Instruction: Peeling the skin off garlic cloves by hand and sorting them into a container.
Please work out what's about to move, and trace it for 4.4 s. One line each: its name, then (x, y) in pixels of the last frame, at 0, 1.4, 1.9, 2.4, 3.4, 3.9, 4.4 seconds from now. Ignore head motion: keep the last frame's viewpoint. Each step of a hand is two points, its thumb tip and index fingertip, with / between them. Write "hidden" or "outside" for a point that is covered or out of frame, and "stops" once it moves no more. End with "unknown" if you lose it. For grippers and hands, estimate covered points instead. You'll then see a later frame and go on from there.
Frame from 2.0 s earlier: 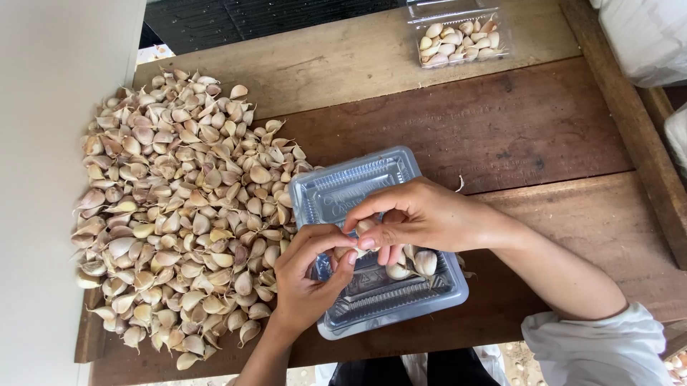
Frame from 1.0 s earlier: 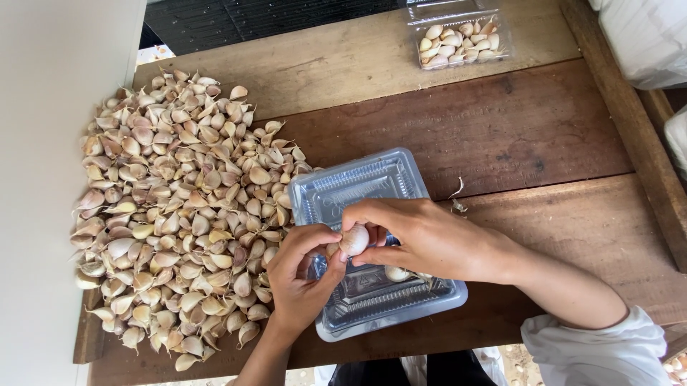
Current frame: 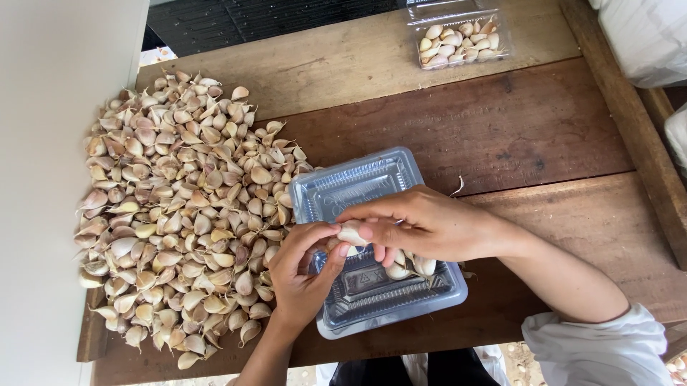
right hand: (369, 233)/(336, 220) (354, 246)/(332, 228) (358, 240)/(329, 224) (358, 239)/(328, 225) (355, 238)/(325, 223) (349, 243)/(331, 238) (356, 235)/(338, 230)

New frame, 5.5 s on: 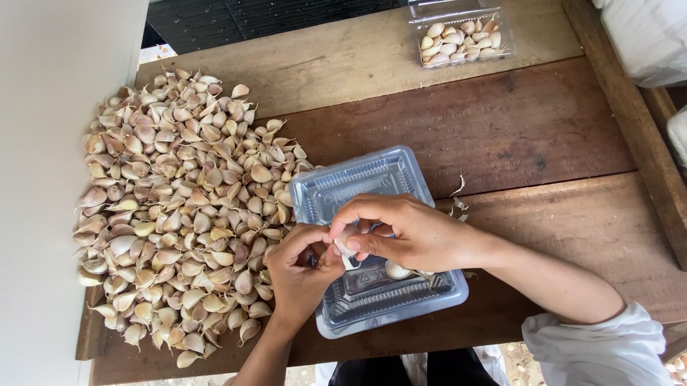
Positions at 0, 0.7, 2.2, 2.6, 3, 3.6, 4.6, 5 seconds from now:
plump pinkish garlic clove: (347, 240) (349, 230) (351, 230) (351, 232) (353, 231) (354, 233) (351, 225) (351, 226)
right hand: (349, 247)/(333, 240) (352, 238)/(334, 228) (351, 248)/(327, 229) (352, 250)/(329, 232) (354, 248)/(330, 232) (354, 250)/(333, 241) (355, 241)/(328, 224) (352, 244)/(323, 227)

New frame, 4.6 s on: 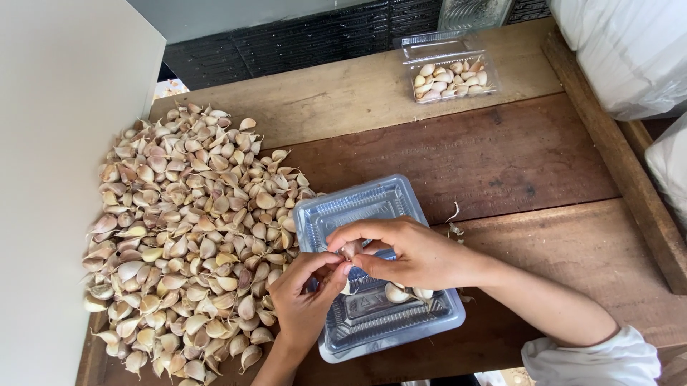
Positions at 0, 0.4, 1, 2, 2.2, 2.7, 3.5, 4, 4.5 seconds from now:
pale white garlic clove: (345, 287) (342, 286) (338, 283) hidden hidden hidden (292, 260) (289, 257) (369, 280)
left hand: (349, 267)/(341, 259) (344, 264)/(339, 257) (333, 258)/(332, 259) (335, 261)/(333, 254) (341, 267)/(339, 259) (340, 264)/(338, 257) (284, 239)/(282, 230) (287, 237)/(286, 237) (369, 295)/(366, 288)
right hand: (354, 265)/(329, 249) (352, 267)/(324, 252) (352, 269)/(324, 252) (357, 274)/(322, 253) (357, 272)/(324, 248) (353, 274)/(321, 250) (377, 285)/(367, 291) (435, 215)/(444, 222) (427, 275)/(420, 269)

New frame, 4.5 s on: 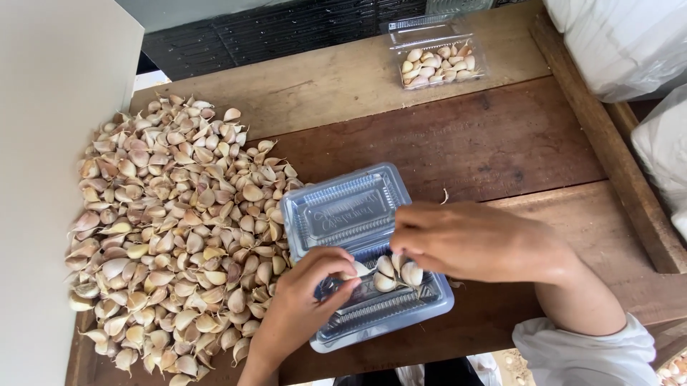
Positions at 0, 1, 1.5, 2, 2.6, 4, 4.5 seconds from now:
pale white garlic clove: (359, 269) (360, 270) (352, 289) (358, 282) stops
left hand: (359, 285)/(356, 278) (359, 290)/(363, 279) (338, 294)/(356, 285) (347, 282)/(355, 273) (343, 297)/(353, 297) (240, 282)/(234, 259) (235, 279)/(218, 262)
right hand: (417, 262)/(410, 257) (392, 273)/(373, 271) (374, 288)/(362, 279) (386, 269)/(381, 280) (412, 269)/(415, 275) (274, 257)/(268, 260) (253, 264)/(236, 263)

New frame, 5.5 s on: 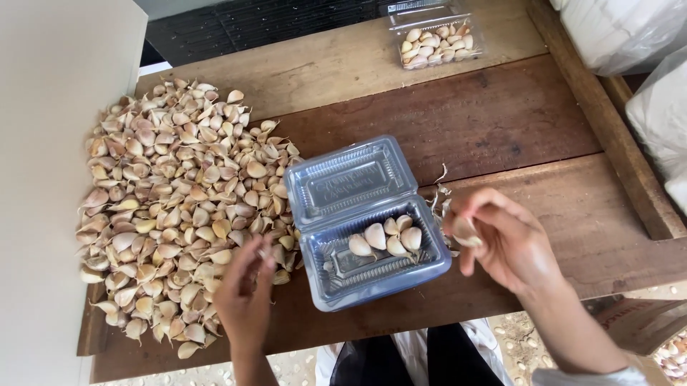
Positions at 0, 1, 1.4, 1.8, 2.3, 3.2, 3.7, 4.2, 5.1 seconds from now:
cream garlic clove with thin tail: (466, 231) (368, 199) (351, 164) (361, 171) (362, 177) (379, 173) (376, 173) (372, 170) (362, 163)
small tan garlic clove: (264, 255) hidden hidden hidden hidden hidden hidden hidden (343, 175)
left hand: (270, 257)/(264, 241) (365, 213)/(370, 185) (356, 181)/(349, 157) (360, 181)/(360, 159) (358, 179)/(364, 167) (353, 174)/(369, 164) (362, 183)/(366, 169) (354, 174)/(368, 167) (365, 183)/(360, 159)
right hand: (478, 208)/(462, 219) (382, 203)/(370, 182) (362, 167)/(355, 152) (373, 171)/(372, 170) (413, 165)/(373, 141) (385, 189)/(372, 161) (367, 199)/(356, 183) (380, 185)/(347, 137) (367, 167)/(364, 155)

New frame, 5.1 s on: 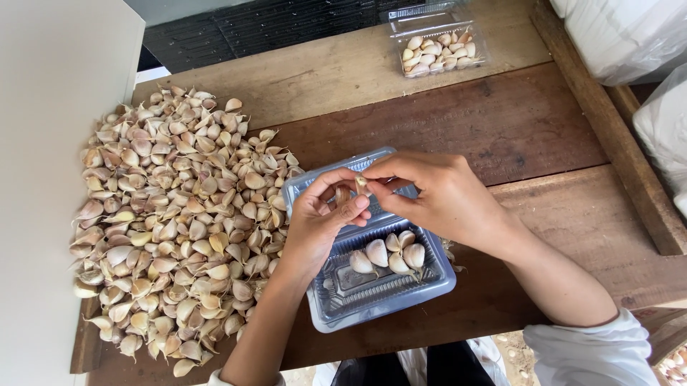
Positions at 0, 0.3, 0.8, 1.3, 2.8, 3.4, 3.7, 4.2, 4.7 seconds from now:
cream garlic clove with thin tail: (362, 184) (357, 182) (358, 188) (358, 190) (347, 190) (348, 196) (347, 198) (354, 205) (355, 196)
left hand: (365, 204)/(360, 178) (361, 194)/(351, 170) (363, 196)/(360, 172) (349, 185)/(358, 175) (340, 181)/(353, 172) (339, 184)/(362, 187) (344, 187)/(364, 189) (346, 187)/(368, 196) (345, 185)/(359, 186)
right hand: (368, 190)/(363, 178) (367, 182)/(363, 184) (368, 183)/(369, 186) (419, 177)/(426, 191) (388, 180)/(392, 195) (360, 205)/(347, 198) (365, 198)/(351, 194) (363, 192)/(369, 195) (431, 173)/(448, 179)

